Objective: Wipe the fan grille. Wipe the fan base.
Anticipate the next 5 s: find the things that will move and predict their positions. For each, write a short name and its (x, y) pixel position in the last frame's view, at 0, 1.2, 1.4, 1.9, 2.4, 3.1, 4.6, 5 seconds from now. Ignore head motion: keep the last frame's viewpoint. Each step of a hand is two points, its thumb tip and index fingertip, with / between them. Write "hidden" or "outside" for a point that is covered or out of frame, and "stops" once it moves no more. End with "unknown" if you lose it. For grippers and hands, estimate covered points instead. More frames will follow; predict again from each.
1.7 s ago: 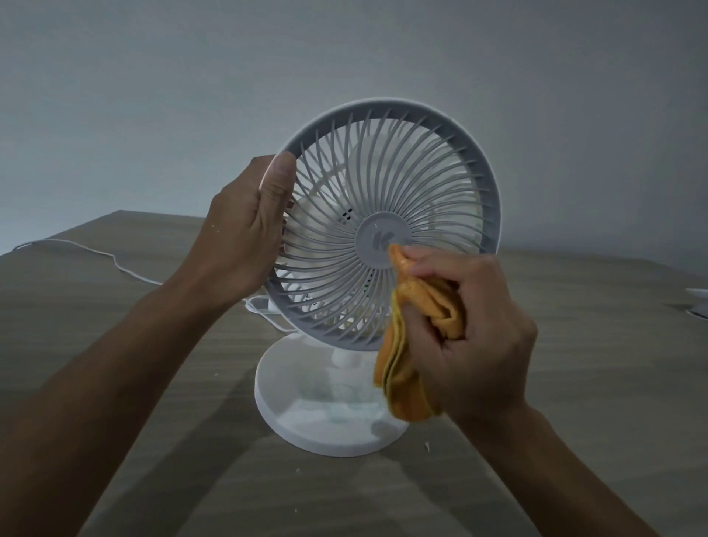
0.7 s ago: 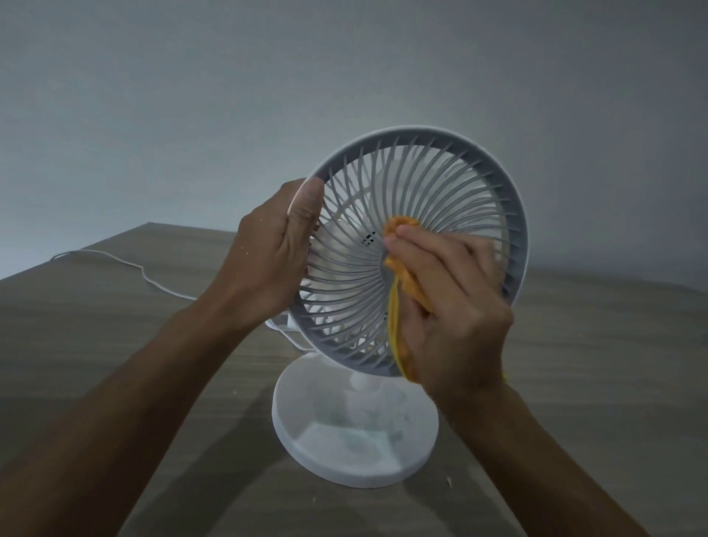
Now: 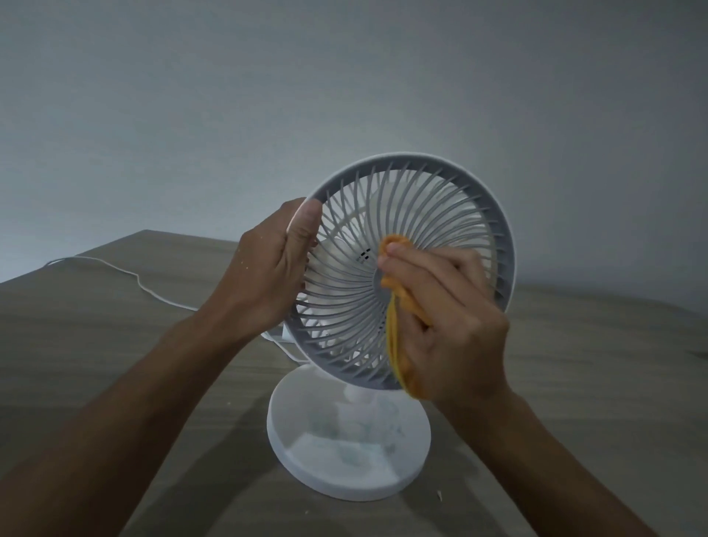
orange cleaning cloth: (400, 308) (323, 409) (323, 406) (326, 396) (308, 392) (461, 431) (464, 477) (433, 457)
left hand: (310, 199)/(330, 228) (311, 197)/(330, 234) (314, 194)/(333, 243) (310, 195)/(323, 239) (311, 194)/(325, 231) (307, 195)/(328, 228) (328, 446)/(292, 364) (343, 465)/(316, 369)
right hand: (404, 269)/(396, 255) (319, 379)/(313, 366) (321, 357)/(315, 344) (327, 351)/(314, 353) (304, 344)/(298, 338) (451, 399)/(448, 386) (471, 400)/(481, 405) (410, 392)/(401, 382)

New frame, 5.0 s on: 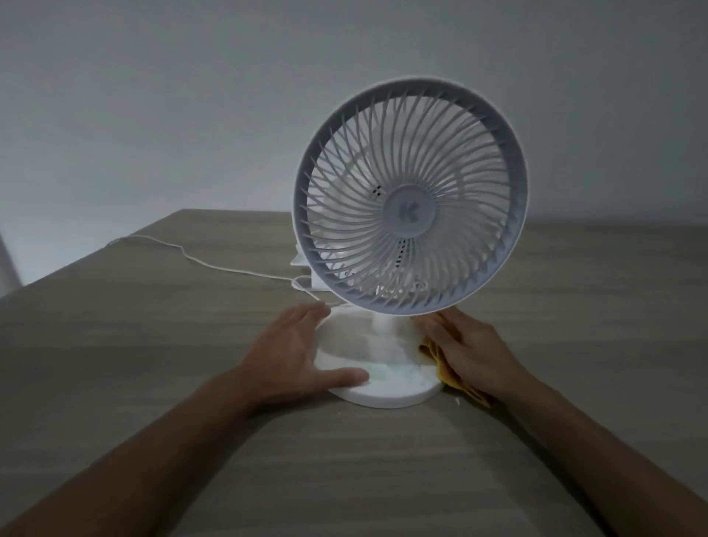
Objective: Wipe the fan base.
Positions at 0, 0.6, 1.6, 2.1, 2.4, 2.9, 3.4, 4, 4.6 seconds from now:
orange cleaning cloth: (451, 373) (397, 372) (410, 384) (419, 390) (357, 372) (344, 366) (398, 392) (330, 331) (406, 421)
left hand: (365, 376)/(338, 305) (361, 380)/(337, 311) (366, 379)/(339, 313) (410, 378)/(410, 367) (358, 369)/(346, 351) (351, 344)/(356, 312) (402, 373)/(412, 338) (328, 317)/(343, 308) (399, 382)/(414, 385)
right hand: (427, 319)/(418, 312) (397, 358)/(379, 329) (416, 339)/(391, 316) (469, 370)/(435, 355) (455, 378)/(436, 363) (435, 390)/(435, 367) (441, 388)/(433, 366) stops

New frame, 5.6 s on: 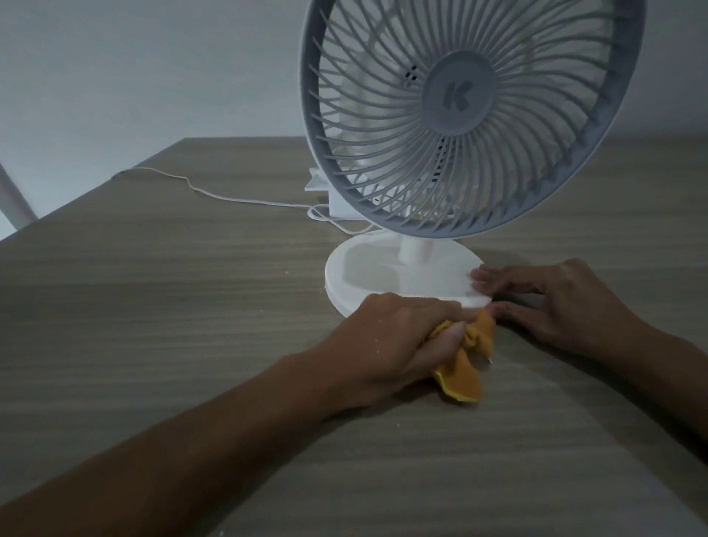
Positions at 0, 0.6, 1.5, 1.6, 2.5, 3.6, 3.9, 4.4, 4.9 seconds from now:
orange cleaning cloth: (465, 354) (354, 258) (468, 338) (506, 345) (548, 292) (514, 345) (476, 400) (396, 276) (350, 282)
left hand: (461, 323)/(471, 314) (342, 233)/(348, 250) (471, 383)/(452, 339) (514, 372)/(495, 318) (384, 304)/(350, 217) (388, 317)/(385, 236) unknown
right hand: (485, 320)/(475, 295) (478, 322)/(476, 301) (480, 320)/(476, 302) (489, 313)/(480, 296) (545, 232)/(544, 215) (470, 370)/(461, 309) (454, 377)/(434, 307) (408, 302)/(393, 258) (355, 278)/(326, 256)

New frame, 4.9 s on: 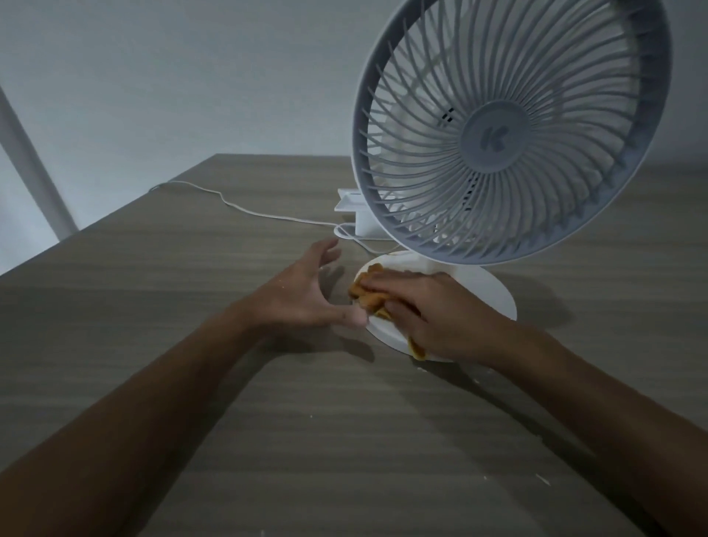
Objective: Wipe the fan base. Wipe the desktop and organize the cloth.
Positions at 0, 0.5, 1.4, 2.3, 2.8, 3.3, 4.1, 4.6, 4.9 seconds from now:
orange cleaning cloth: (378, 301) (440, 313) (373, 262) (373, 334) (525, 420) (491, 424) (500, 390) (338, 473) (224, 518)
left hand: (368, 329)/(341, 238) (432, 316)/(444, 294) (360, 251)/(367, 237) (369, 334)/(363, 336) (508, 426)/(490, 412) (375, 322)/(382, 299) (355, 309)/(356, 298) (261, 317)/(271, 303) (103, 345)/(201, 334)
right hand: (383, 298)/(356, 275) (510, 329)/(489, 303) (502, 357)/(485, 306) (487, 351)/(489, 315) (494, 311)/(496, 330) (472, 415)/(464, 372) (510, 378)/(506, 376) (331, 484)/(348, 428) (223, 506)/(242, 455)

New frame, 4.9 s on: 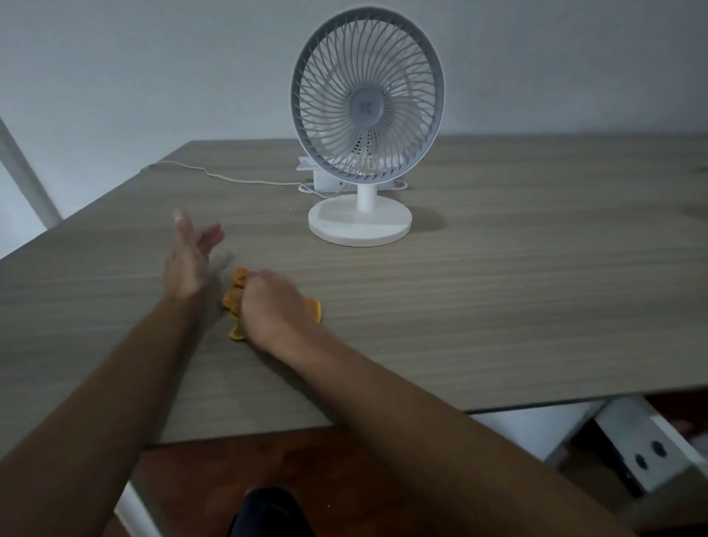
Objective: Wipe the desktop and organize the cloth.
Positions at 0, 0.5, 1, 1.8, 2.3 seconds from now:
orange cleaning cloth: (249, 304) (284, 267) (227, 232) (227, 213) (241, 218)
left hand: (180, 216)/(222, 227) (247, 239)/(252, 235) (235, 140)/(229, 159) (197, 106)/(193, 121) (179, 180)/(174, 178)
right hand: (249, 292)/(254, 281) (261, 226)/(263, 217) (262, 187)/(265, 180) (224, 178)/(238, 157) (255, 183)/(268, 170)

